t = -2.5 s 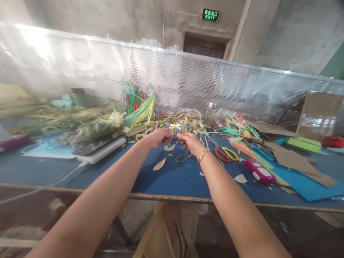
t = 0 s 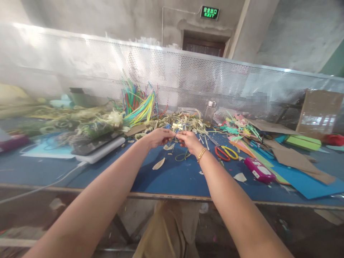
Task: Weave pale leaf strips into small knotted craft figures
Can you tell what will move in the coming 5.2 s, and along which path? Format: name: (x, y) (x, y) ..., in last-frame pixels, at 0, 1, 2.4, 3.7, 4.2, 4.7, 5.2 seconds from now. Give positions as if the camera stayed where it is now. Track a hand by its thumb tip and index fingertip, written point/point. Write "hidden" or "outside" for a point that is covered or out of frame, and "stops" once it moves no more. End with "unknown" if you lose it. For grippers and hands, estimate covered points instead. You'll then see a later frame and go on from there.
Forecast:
left hand: (177, 136)/(172, 137) (177, 135)/(173, 138) (176, 140)/(172, 141) (177, 139)/(172, 140) (173, 133)/(167, 132) (176, 134)/(170, 134) (177, 135)/(171, 135)

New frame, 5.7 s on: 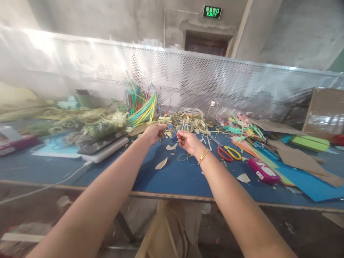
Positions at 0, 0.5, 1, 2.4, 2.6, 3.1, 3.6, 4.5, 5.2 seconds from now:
pale woven leaf-strip figure: (168, 127) (180, 130) (178, 132) stops
left hand: (169, 127)/(163, 127) (177, 133)/(176, 131) (179, 136)/(176, 134) (180, 138)/(178, 137) stops

